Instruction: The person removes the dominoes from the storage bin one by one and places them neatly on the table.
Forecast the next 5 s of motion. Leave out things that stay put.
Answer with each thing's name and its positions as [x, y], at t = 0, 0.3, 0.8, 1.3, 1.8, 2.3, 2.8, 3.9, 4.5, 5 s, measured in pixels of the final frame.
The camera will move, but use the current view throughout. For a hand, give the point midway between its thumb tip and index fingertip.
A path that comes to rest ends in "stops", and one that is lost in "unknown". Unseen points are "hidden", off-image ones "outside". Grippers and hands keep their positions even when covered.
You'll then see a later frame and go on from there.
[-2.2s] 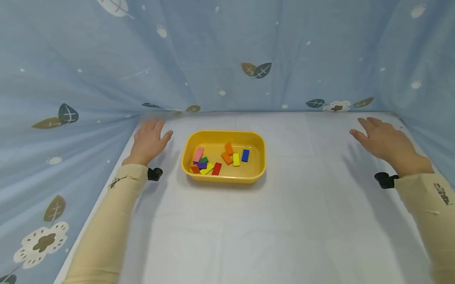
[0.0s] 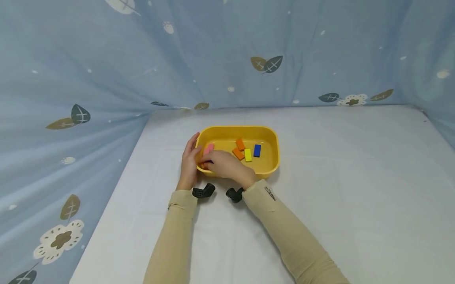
purple domino: [209, 163] [211, 163] [212, 162] [226, 151] [242, 139] [261, 127] [276, 125] [294, 139] stops
right hand: [199, 166] [202, 168] [204, 168] [210, 150] [235, 140] [258, 126] [273, 122] [293, 139] [291, 140] [293, 124]

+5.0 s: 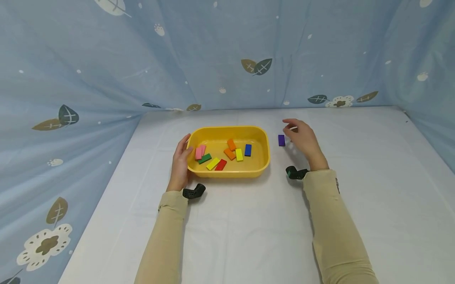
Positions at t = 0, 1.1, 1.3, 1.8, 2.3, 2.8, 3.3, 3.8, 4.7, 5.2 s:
blue domino: [248, 150] [248, 150] [248, 150] [247, 150] [247, 152] [245, 152] [246, 147] [250, 139] [253, 138] [260, 134]
right hand: [283, 124] [240, 139] [239, 144] [240, 148] [243, 154] [241, 152] [241, 147] [245, 140] [249, 137] [256, 133]

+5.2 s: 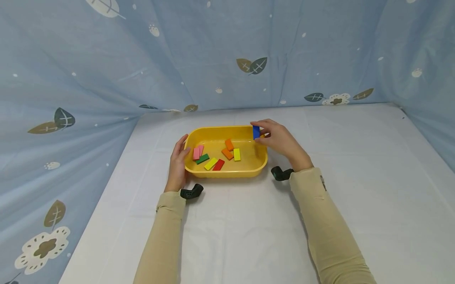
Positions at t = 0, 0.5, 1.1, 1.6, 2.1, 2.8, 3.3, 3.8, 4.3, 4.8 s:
blue domino: [256, 133] [269, 127] [287, 131] [289, 137] [289, 137] [286, 138] stops
right hand: [252, 132] [265, 125] [285, 125] [289, 135] [290, 138] [288, 139] [288, 140] [288, 139] [291, 130] [278, 118]

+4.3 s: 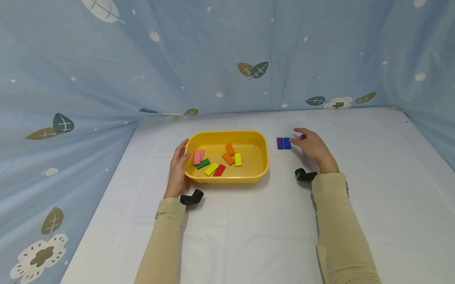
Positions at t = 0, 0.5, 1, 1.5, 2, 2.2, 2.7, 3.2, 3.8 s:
right hand: [292, 134] [279, 122] [262, 124] [250, 133] [236, 148] [234, 153] [234, 163] [236, 166] [238, 158]

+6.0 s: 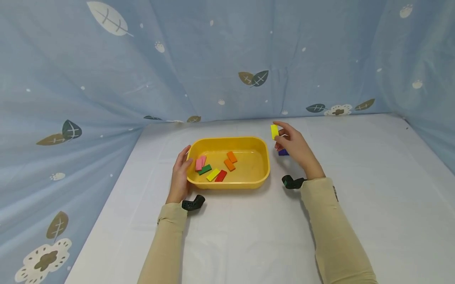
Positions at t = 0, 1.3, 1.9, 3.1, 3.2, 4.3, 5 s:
yellow domino: [274, 132] [296, 147] stops
right hand: [273, 128] [297, 145] [297, 147] [293, 135] [289, 132] [229, 150] [224, 169]

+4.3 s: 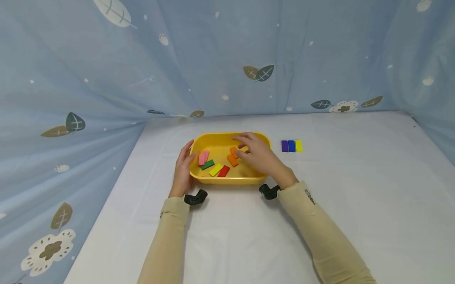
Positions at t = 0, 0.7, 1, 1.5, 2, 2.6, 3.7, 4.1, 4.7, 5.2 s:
orange domino: [232, 160] [233, 162] [231, 161] [238, 167] [237, 166] [238, 166] [235, 158] [244, 145] [267, 132] [286, 128]
right hand: [232, 146] [226, 165] [226, 168] [232, 173] [231, 171] [232, 172] [231, 156] [241, 142] [266, 126] [288, 122]

